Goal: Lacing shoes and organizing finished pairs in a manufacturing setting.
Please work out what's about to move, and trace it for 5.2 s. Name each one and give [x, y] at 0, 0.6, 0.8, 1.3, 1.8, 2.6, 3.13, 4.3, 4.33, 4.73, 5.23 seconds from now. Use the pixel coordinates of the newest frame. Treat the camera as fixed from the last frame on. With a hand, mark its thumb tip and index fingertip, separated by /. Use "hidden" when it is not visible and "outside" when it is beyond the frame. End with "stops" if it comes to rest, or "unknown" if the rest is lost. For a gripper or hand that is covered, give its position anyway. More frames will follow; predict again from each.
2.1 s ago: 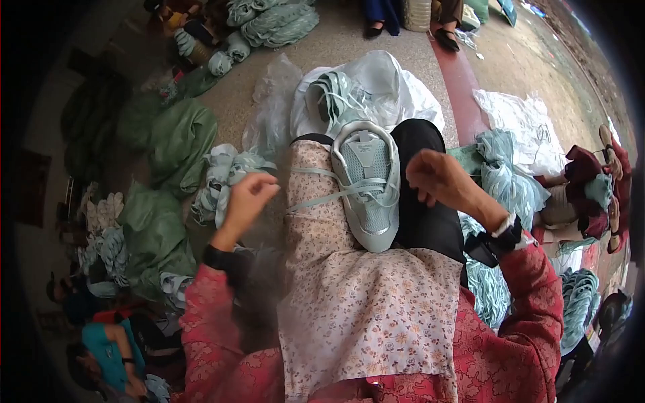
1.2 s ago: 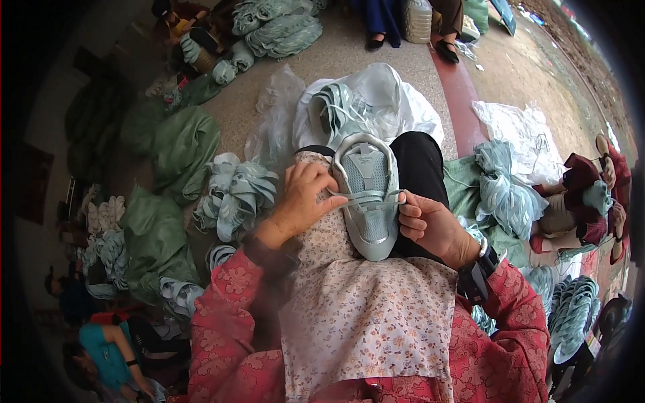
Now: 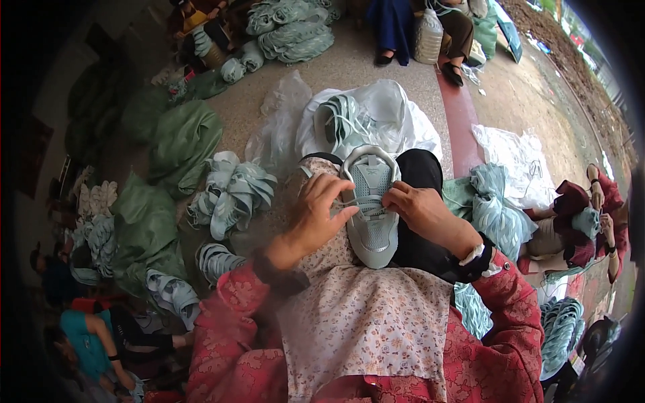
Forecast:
pale green flat shoelace: [369, 206] [373, 203] [373, 204] [373, 205] [371, 206] [365, 206] [368, 207] [370, 215] [369, 215] [368, 215] [367, 221]
left hand: [354, 205]/[352, 186] [363, 197]/[358, 186] [363, 186]/[351, 182] [370, 179]/[351, 184] [323, 126]/[323, 136] [180, 206]/[185, 205] [157, 222]/[162, 214] [361, 208]/[354, 204] [362, 206]/[355, 200] [360, 210]/[361, 194] [357, 215]/[348, 203]
right hand: [394, 208]/[390, 204] [392, 222]/[389, 215] [404, 203]/[399, 194] [392, 208]/[392, 201] [394, 218]/[393, 201] [517, 173]/[510, 180] [502, 219]/[504, 218] [379, 216]/[381, 214] [381, 217]/[382, 215] [377, 202]/[370, 195] [371, 211]/[362, 202]

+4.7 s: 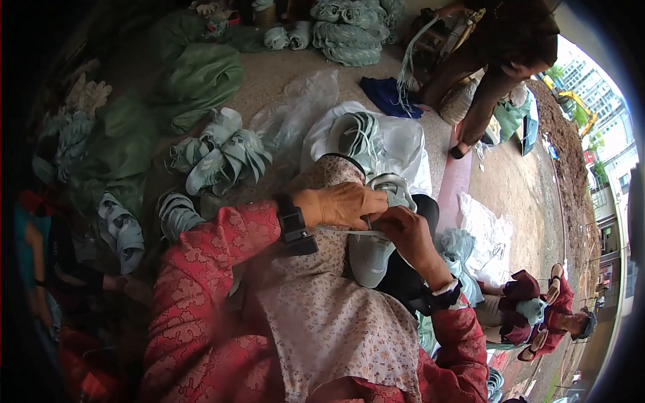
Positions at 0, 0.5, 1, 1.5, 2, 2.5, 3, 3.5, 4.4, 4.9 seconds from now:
pale green sneaker upper: [375, 240] [378, 240] [389, 232] [393, 234] [398, 236] [403, 234] [403, 234] [403, 234] [389, 235] [386, 233]
pale green flat shoelace: [372, 235] [368, 240] [385, 236] [380, 232] [356, 223] [379, 227] [385, 225] [384, 226] [394, 231] [386, 247]
left hand: [365, 227]/[374, 214] [362, 231]/[361, 218] [366, 237]/[368, 229] [363, 238]/[365, 233] [373, 241]/[381, 234] [388, 289]/[387, 281] [223, 144]/[234, 149] [365, 201]/[372, 197] [400, 220]/[388, 222] [395, 233]/[380, 227]
right hand: [384, 227]/[381, 218] [374, 232]/[369, 221] [444, 200]/[446, 191] [486, 187]/[488, 191] [543, 254]/[543, 256] [530, 267]/[528, 253] [513, 256]/[512, 248] [414, 233]/[409, 230] [411, 238]/[404, 239] [384, 313]/[374, 312]

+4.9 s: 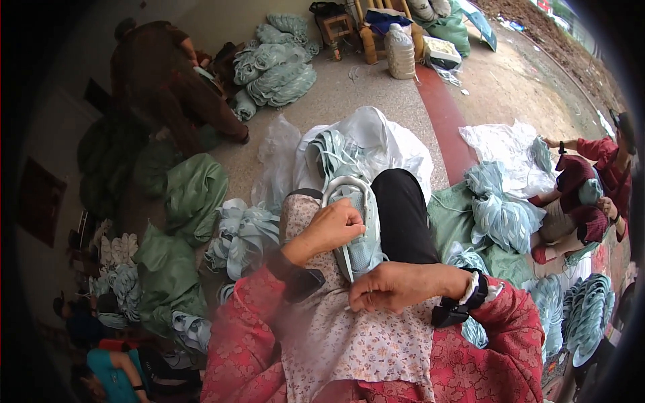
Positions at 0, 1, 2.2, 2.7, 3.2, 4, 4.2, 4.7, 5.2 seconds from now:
pale green sneaker upper: [357, 232] [350, 233] [358, 236] [359, 237] [361, 233] [372, 228] [373, 226] [372, 228] [364, 231]
pale green flat shoelace: [353, 247] [351, 230] [364, 231] [371, 230] [359, 230] [354, 228] [356, 228] [359, 226] [342, 229]
left hand: [367, 227]/[354, 229] [299, 228]/[300, 226] [369, 222]/[367, 217] [371, 225]/[373, 217] [244, 183]/[241, 186] [310, 214]/[302, 200] [331, 212]/[321, 204] [336, 222]/[321, 225] [294, 196]/[299, 206]
right hand: [365, 308]/[360, 310] [418, 205]/[412, 202] [385, 220]/[377, 205] [384, 222]/[383, 209] [388, 219]/[389, 207] [381, 216]/[392, 230] [392, 211]/[393, 225] [403, 199]/[390, 188] [383, 211]/[367, 201]

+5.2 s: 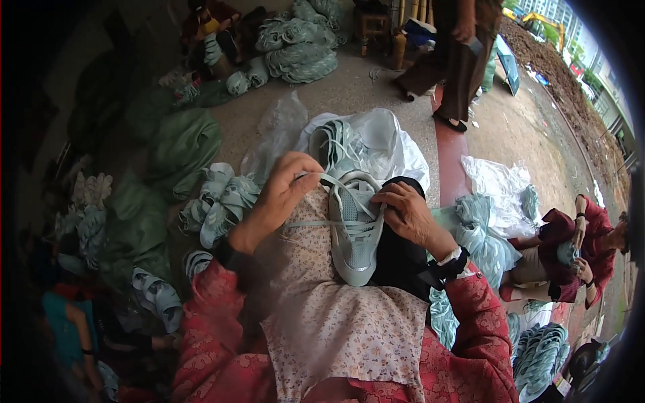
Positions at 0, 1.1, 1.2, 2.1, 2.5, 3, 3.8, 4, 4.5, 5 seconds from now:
pale green sneaker upper: [356, 229] [374, 226] [374, 226] [370, 227] [371, 227] [369, 229] [367, 229] [364, 229] [359, 229] [356, 229]
pale green flat shoelace: [356, 224] [364, 224] [368, 224] [350, 232] [352, 232] [358, 232] [365, 227] [366, 228] [369, 220] [371, 220]
left hand: [315, 178]/[315, 189] [183, 225]/[186, 221] [179, 226]/[182, 222] [331, 224]/[329, 225] [340, 226]/[334, 228] [342, 227]/[345, 208] [358, 238]/[350, 226] [354, 238]/[351, 230] [348, 235]/[350, 226] [361, 195]/[355, 192]
right hand: [390, 215]/[378, 202] [483, 277]/[479, 289] [475, 285]/[475, 296] [365, 240]/[358, 231] [357, 240]/[352, 230] [378, 205]/[374, 200] [413, 164]/[403, 171] [420, 152]/[406, 155] [543, 181]/[541, 181] [550, 190]/[546, 175]

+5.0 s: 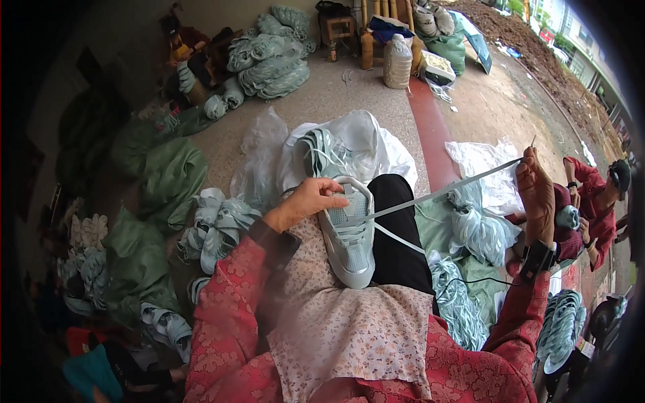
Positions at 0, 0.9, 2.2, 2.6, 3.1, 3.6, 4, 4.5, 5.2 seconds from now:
pale green flat shoelace: [363, 222] [463, 179] [351, 228] stops
left hand: [347, 200]/[342, 197] [436, 202]/[444, 195] [277, 231]/[284, 229] [333, 221]/[331, 218] [340, 222]/[341, 223] [335, 218]/[337, 219] [339, 221]/[339, 222] stops
right hand: [535, 160]/[529, 147] [587, 117]/[561, 88] [535, 210]/[533, 204] [406, 214]/[401, 209] [369, 226]/[368, 219] [366, 229]/[361, 227] [361, 223]/[360, 222] [367, 220]/[369, 212] [360, 217]/[362, 215]

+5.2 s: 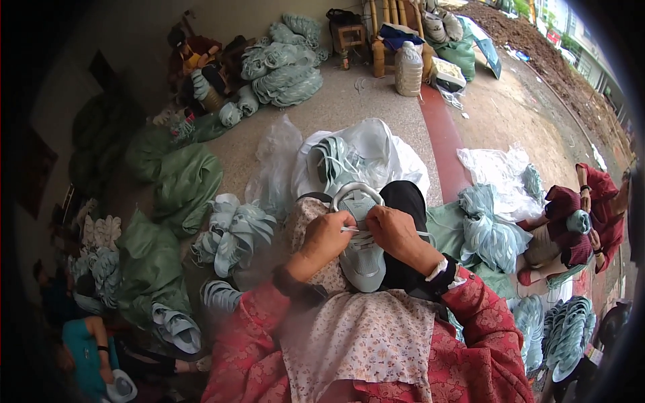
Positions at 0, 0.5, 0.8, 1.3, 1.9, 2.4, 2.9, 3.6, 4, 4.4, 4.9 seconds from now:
pale green flat shoelace: [360, 235] [342, 230] [350, 232] [362, 238] [357, 232] [346, 230] [358, 235] stops
left hand: [353, 228]/[349, 223] [181, 239]/[180, 240] [259, 245]/[252, 246] [353, 233]/[354, 226] [343, 228]/[342, 232] [285, 222]/[288, 229] [340, 225]/[337, 226] [350, 226]/[347, 227] [350, 224]/[349, 224] [352, 225]/[350, 225] [355, 226]/[353, 224]
right hand: [372, 222]/[373, 221] [370, 201]/[370, 190] [391, 215]/[388, 208] [374, 225]/[372, 220] [370, 221]/[370, 217] [383, 210]/[379, 202] [386, 201]/[381, 196] [365, 211]/[363, 208] [368, 209]/[368, 207] stops

